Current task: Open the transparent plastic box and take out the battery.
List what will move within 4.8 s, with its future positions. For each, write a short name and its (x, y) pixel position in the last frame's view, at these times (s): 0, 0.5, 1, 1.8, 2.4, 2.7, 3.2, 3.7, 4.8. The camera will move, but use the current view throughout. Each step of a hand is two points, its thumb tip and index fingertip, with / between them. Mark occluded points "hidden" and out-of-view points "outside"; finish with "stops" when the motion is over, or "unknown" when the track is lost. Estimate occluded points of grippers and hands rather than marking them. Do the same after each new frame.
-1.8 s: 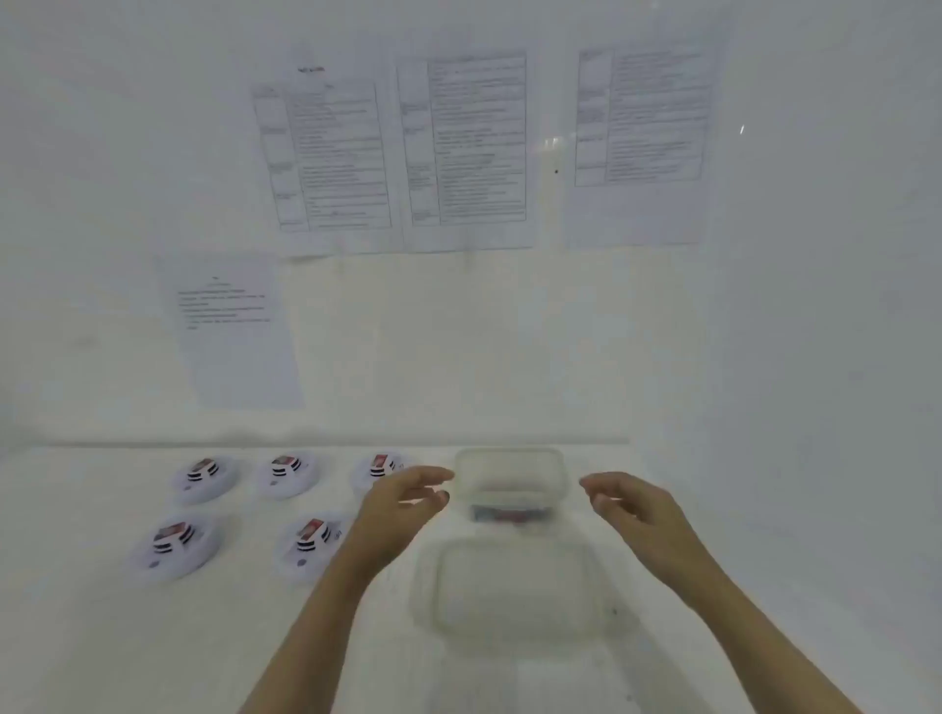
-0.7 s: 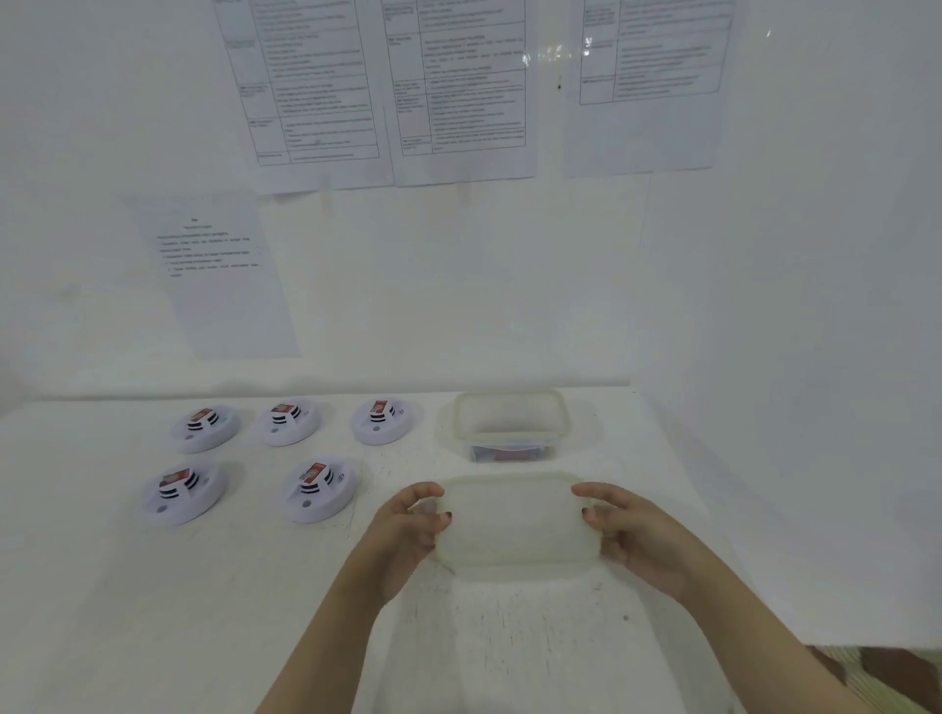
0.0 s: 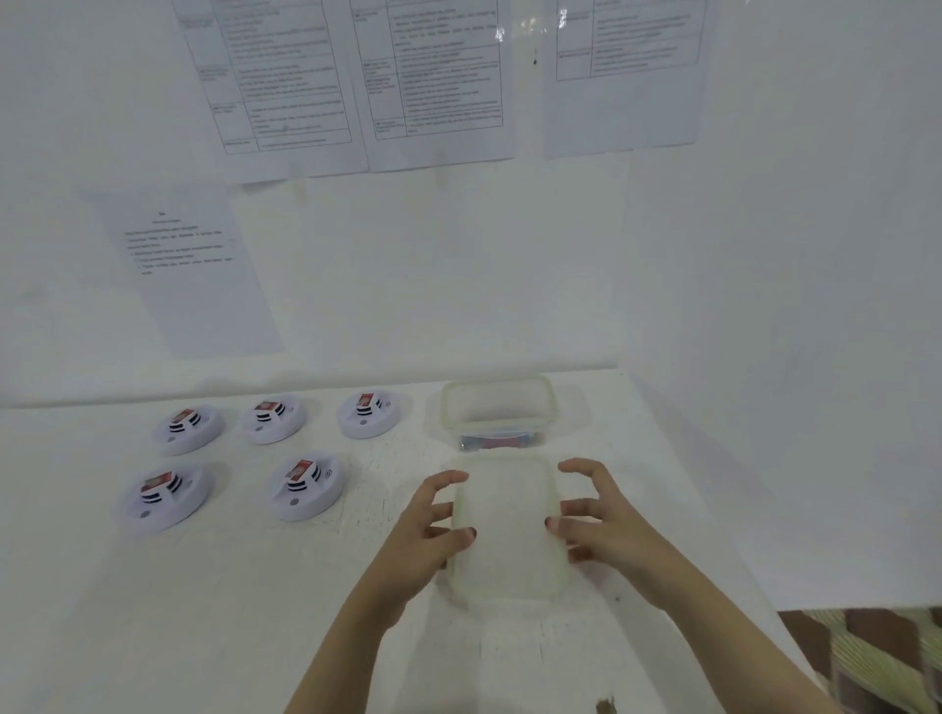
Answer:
clear lid with green rim: (509, 524) (508, 532) (506, 532) (521, 528) (511, 476) (498, 368) (488, 362) (488, 388) (488, 388)
clear plastic box of batteries: (499, 421) (499, 421) (499, 421) (499, 421) (499, 421) (499, 421) (499, 421) (499, 431) (484, 449)
clear lid with green rim: (499, 402) (499, 402) (499, 402) (499, 402) (499, 402) (499, 402) (499, 402) (499, 417) (485, 440)
left hand: (475, 533)/(473, 482) (467, 553)/(468, 511) (476, 545)/(470, 464) (422, 569)/(432, 504) (424, 458)/(427, 444) (418, 342)/(419, 344) (429, 369)/(422, 364) (444, 420)/(442, 400) (453, 433)/(447, 391)
right hand: (546, 520)/(548, 477) (545, 532)/(519, 496) (546, 548)/(529, 466) (590, 576)/(574, 493) (590, 507)/(571, 474) (557, 357)/(553, 360) (532, 344)/(538, 342) (536, 406)/(542, 382) (502, 421)/(518, 401)

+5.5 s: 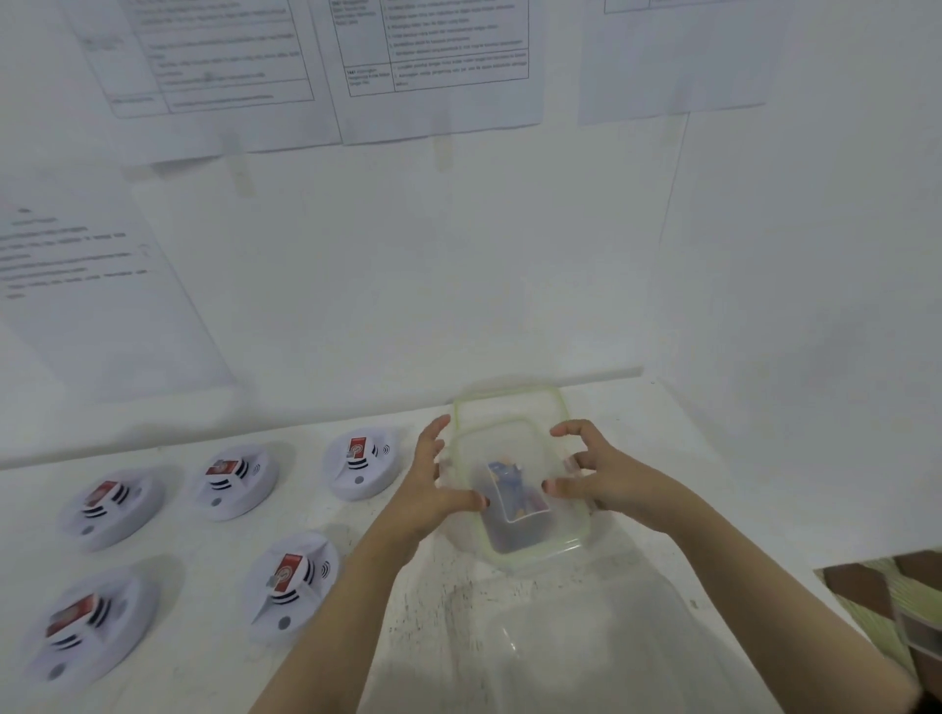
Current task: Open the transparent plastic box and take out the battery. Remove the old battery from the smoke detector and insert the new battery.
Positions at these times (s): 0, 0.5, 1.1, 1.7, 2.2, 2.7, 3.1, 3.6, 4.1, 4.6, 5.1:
clear plastic box of batteries: (520, 504) (534, 514) (525, 505) (525, 505) (531, 511) (539, 511) stops
clear lid with green rim: (517, 489) (533, 492) (521, 389) (504, 426) stops
round white smoke detector: (290, 584) (290, 584) (290, 584) (290, 584) (290, 584) (290, 584) (314, 574) (301, 544) (298, 578) (296, 659) (284, 674)
white detector mounting plate: hidden hidden hidden hidden hidden hidden hidden hidden (237, 602) (243, 688) (232, 702)
left hand: (491, 499)/(459, 419) (465, 488)/(455, 465) (431, 402)/(435, 393) (434, 457)/(428, 433) unknown
right hand: (540, 484)/(548, 437) (572, 449)/(594, 436) (606, 381)/(599, 388) (606, 443)/(593, 436) (636, 501)/(602, 484) (650, 529)/(627, 499) (622, 535)/(605, 517) (538, 566)/(523, 544) (264, 611)/(305, 512) outside/(245, 615) outside/(255, 623)

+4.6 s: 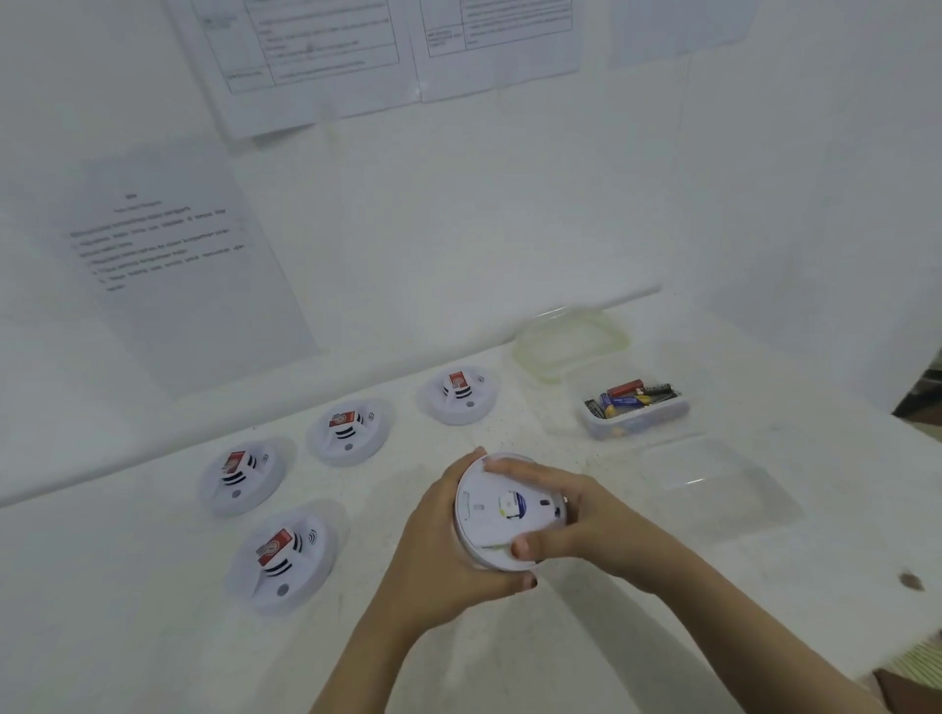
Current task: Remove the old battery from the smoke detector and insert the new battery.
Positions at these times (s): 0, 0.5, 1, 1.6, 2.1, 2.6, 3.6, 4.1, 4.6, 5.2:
round white smoke detector: (508, 512) (497, 529) (438, 514) (488, 519) (558, 496) (596, 466) (676, 436) (647, 433) (597, 426) (555, 417)
white detector mounting plate: (511, 508) (500, 526) (535, 528) (565, 566) stops
blue and yellow AA battery: hidden hidden (462, 504) (514, 504) (583, 482) (785, 512) stops
blue and yellow AA battery: hidden hidden (444, 509) (499, 515) (587, 489) (633, 452) (722, 421) (719, 423) (784, 487) (784, 487)
left hand: (538, 583)/(495, 452) (514, 599)/(489, 471) (473, 575)/(420, 483) (531, 590)/(471, 470) (613, 562)/(562, 440) (664, 520)/(584, 408) (757, 478)/(717, 370) (734, 476)/(663, 376) (679, 454)/(604, 364) (640, 435)/(564, 371)
right hand: (503, 545)/(480, 469) (519, 555)/(481, 481) (547, 557)/(526, 491) (510, 503)/(505, 482) (581, 470)/(595, 459) (738, 462)/(737, 446) (739, 443)/(708, 400) (736, 441)/(694, 411) (767, 451)/(731, 456) (635, 386)/(634, 387)

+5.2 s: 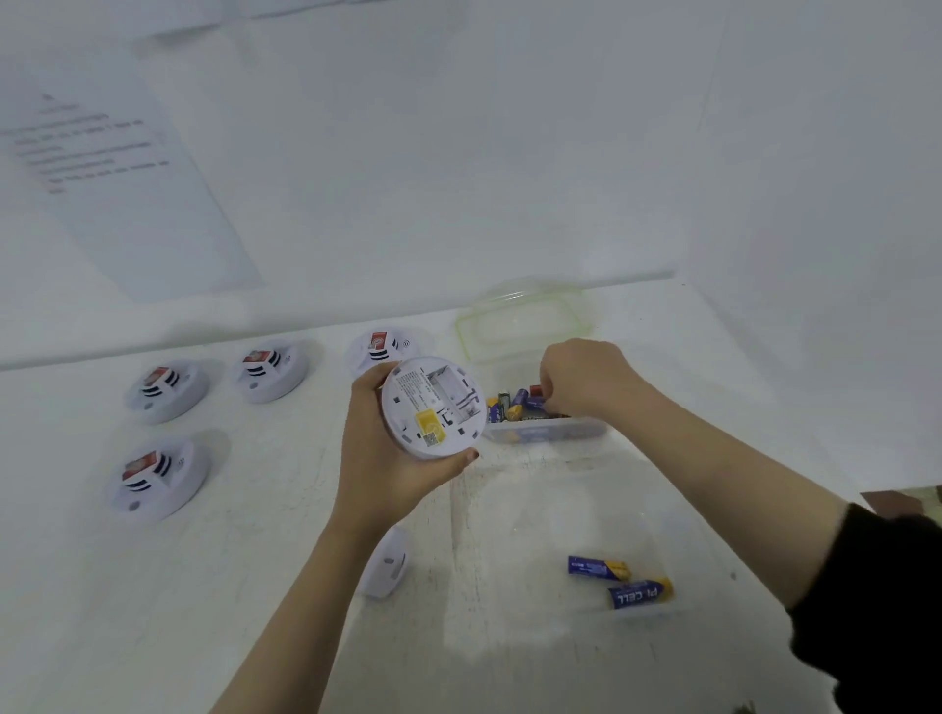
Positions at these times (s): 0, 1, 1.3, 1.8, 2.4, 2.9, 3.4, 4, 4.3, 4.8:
round white smoke detector: (433, 408) (455, 399) (452, 404) (436, 394) (395, 416) (389, 424) (365, 432) (303, 445) (276, 472) (241, 508)
white detector mounting plate: (386, 562) (386, 562) (386, 562) (386, 562) (386, 562) (386, 562) (386, 562) (386, 562) (386, 562) (357, 551)
blue and yellow AA battery: hidden (488, 376) (485, 386) (468, 375) (420, 398) (415, 395) (399, 404) (331, 418) (305, 449) (272, 496)
blue and yellow AA battery: hidden hidden hidden hidden hidden (427, 420) (387, 420) (321, 428) (293, 458) (256, 500)
left hand: (477, 457)/(414, 364) (504, 451)/(461, 331) (503, 458)/(457, 343) (485, 435)/(440, 334) (445, 460)/(383, 361) (439, 471)/(374, 367) (411, 486)/(334, 366) (344, 507)/(266, 373) (302, 541)/(264, 413) (247, 575)/(238, 465)
right hand: (551, 391)/(553, 391) (487, 364)/(471, 342) (488, 371)/(465, 361) (480, 375)/(443, 369) (505, 414)/(540, 409) (431, 443)/(406, 403) (391, 453)/(377, 337) (326, 455)/(313, 369) (297, 478)/(292, 405) (334, 583)/(330, 491)

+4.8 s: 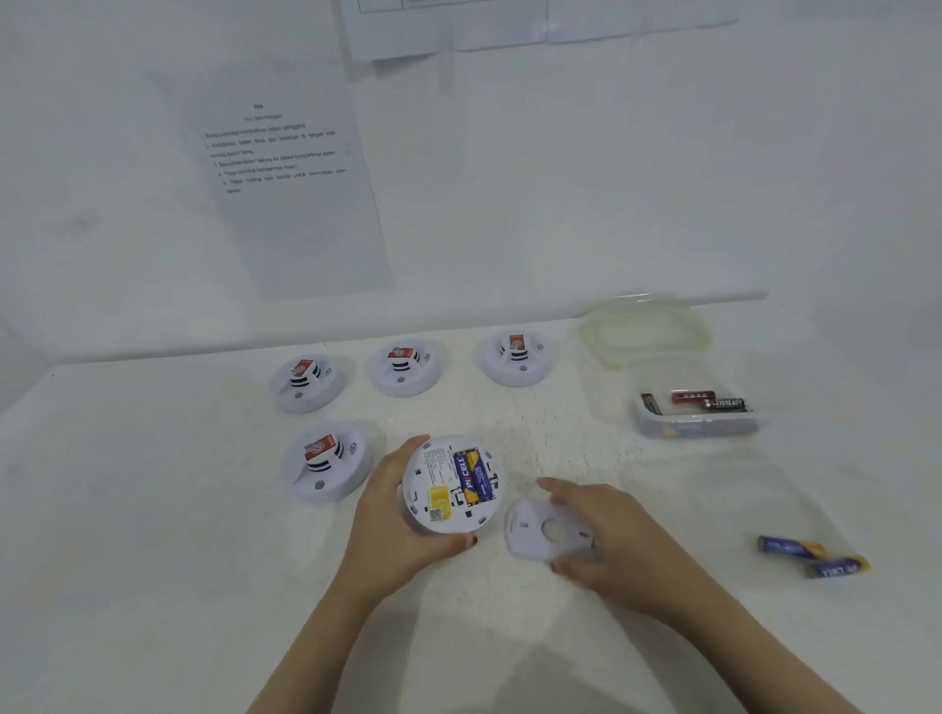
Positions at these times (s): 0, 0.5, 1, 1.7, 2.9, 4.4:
round white smoke detector: (452, 484) (462, 501) (456, 505) (457, 502) (504, 488) (509, 494)
white detector mounting plate: (552, 530) (499, 497) (477, 495) (477, 493) hidden hidden
left hand: (474, 544)/(436, 446) (471, 567)/(441, 464) (466, 568)/(444, 461) (470, 565)/(444, 462) (504, 547)/(478, 456) (495, 551)/(477, 455)
right hand: (547, 556)/(533, 471) (488, 535)/(484, 439) (474, 519)/(446, 448) (453, 521)/(446, 459) (508, 530)/(509, 439) (512, 539)/(512, 446)

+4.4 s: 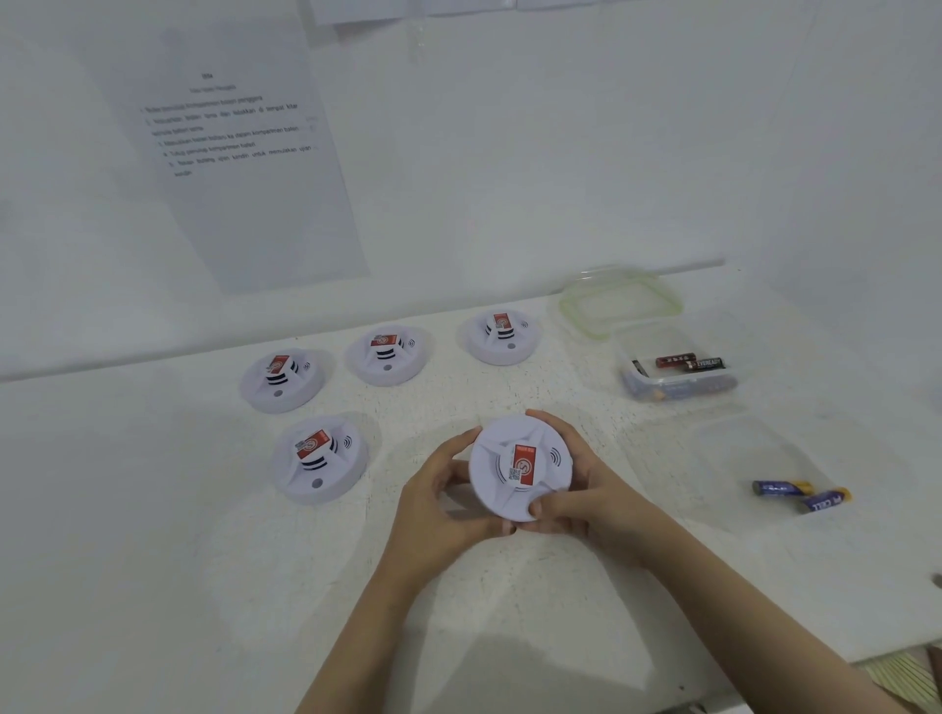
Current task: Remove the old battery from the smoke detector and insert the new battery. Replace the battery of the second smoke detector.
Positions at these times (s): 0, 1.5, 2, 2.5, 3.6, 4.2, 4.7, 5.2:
round white smoke detector: (521, 468) (507, 464) (507, 464) (508, 462) (507, 460) (472, 410) stops
round white smoke detector: (319, 458) (319, 458) (319, 458) (319, 458) (319, 458) (319, 458) (300, 460) (364, 429)
left hand: (514, 526)/(484, 433) (515, 516)/(478, 430) (513, 511)/(478, 429) (514, 511)/(479, 429) (513, 513)/(474, 429) (486, 446)/(462, 395) (393, 445)/(360, 395) (395, 467)/(372, 382)
right hand: (530, 512)/(518, 421) (533, 495)/(527, 425) (534, 490)/(529, 427) (536, 487)/(530, 427) (533, 482)/(530, 430) (503, 410)/(491, 387) (509, 408)/(503, 385) (518, 402)/(515, 383)

